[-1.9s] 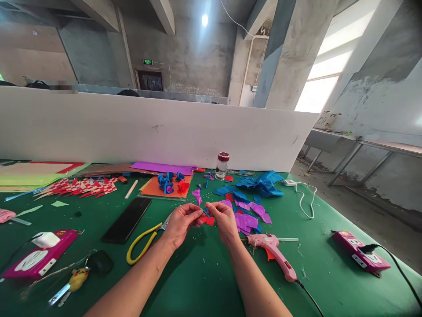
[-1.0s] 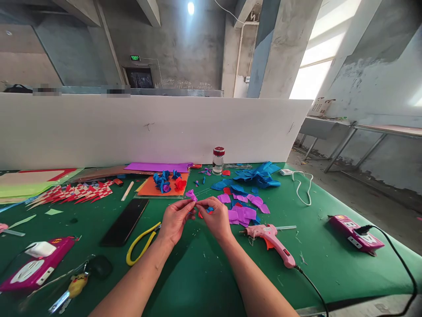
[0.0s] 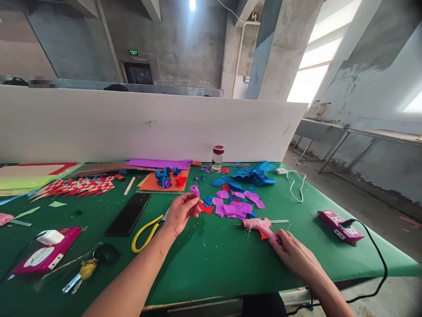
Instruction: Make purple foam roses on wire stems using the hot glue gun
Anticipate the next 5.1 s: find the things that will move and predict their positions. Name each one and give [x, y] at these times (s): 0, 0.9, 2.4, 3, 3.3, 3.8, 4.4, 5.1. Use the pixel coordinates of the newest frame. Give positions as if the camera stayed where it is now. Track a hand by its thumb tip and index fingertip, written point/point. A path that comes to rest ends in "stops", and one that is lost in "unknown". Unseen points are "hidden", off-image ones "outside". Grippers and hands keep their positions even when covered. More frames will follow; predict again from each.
pink hot glue gun: [264, 230] [237, 207] [228, 205] stops
right hand: [271, 240]/[278, 246] [234, 213]/[232, 207] [227, 214]/[226, 205] [227, 214]/[227, 203] [227, 214]/[226, 204] [226, 214]/[226, 202] [226, 214]/[227, 200] [229, 214]/[229, 203]

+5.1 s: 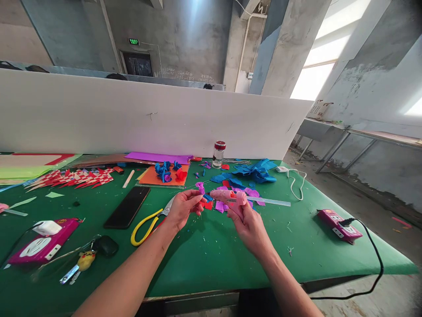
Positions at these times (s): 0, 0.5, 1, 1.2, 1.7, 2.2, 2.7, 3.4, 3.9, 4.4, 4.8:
purple rose on wire stem: [200, 188] [199, 187] [200, 187] [200, 187] [197, 185] [197, 185] [197, 185] [193, 183] [193, 184] [197, 187] [199, 188]
pink hot glue gun: [233, 201] [243, 206] [260, 217] [263, 221] stops
right hand: [231, 210]/[230, 198] [243, 210]/[239, 211] [261, 218]/[260, 227] [265, 223]/[267, 227] [213, 188]/[208, 184] [206, 194]/[200, 190] [207, 196]/[200, 191] [208, 195]/[204, 189] [209, 190]/[205, 192] [209, 192]/[208, 196] [210, 190]/[206, 198]

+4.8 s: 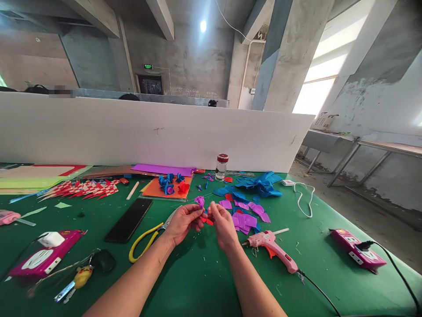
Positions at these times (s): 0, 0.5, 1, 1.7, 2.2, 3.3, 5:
purple rose on wire stem: [200, 202] [202, 203] [206, 202] [200, 199] [205, 201] [200, 198] [193, 194]
left hand: [204, 210]/[204, 212] [206, 211]/[207, 214] [208, 215]/[209, 214] [204, 211]/[203, 212] [208, 214]/[208, 215] [204, 211]/[203, 212] [196, 206]/[195, 206]

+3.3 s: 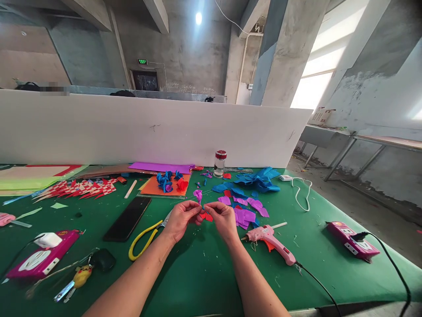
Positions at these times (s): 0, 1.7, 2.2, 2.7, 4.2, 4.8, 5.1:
left hand: [203, 208]/[201, 209] [195, 203]/[193, 203] [196, 204]/[194, 204] [198, 205]/[195, 205] stops

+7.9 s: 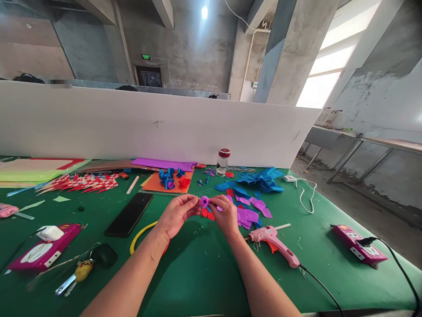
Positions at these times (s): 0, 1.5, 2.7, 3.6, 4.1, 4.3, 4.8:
purple rose on wire stem: [204, 202] [203, 204] [200, 206] [212, 194] [205, 199] stops

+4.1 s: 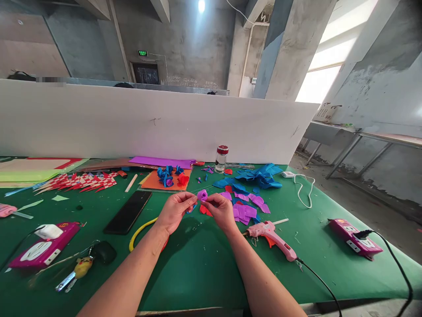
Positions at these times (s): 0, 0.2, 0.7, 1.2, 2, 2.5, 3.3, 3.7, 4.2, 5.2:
purple rose on wire stem: [202, 195] [203, 195] [202, 196] [202, 197] [201, 198] [208, 193] [204, 195] [203, 195] [202, 196] [218, 186]
left hand: [197, 197]/[198, 200] [197, 196]/[197, 201] [197, 195]/[195, 199] [197, 201]/[200, 198] [195, 200]/[198, 199] [193, 197]/[197, 195] [199, 204]/[206, 201] [199, 203]/[205, 201] [199, 204]/[203, 203] [207, 209]/[207, 215]
right hand: [203, 202]/[203, 202] [202, 202]/[204, 204] [200, 203]/[203, 205] [200, 205]/[203, 206] [201, 205]/[202, 207] [208, 198]/[208, 201] [210, 200]/[206, 201] [208, 200]/[205, 202] [208, 201]/[204, 202] [216, 190]/[216, 194]

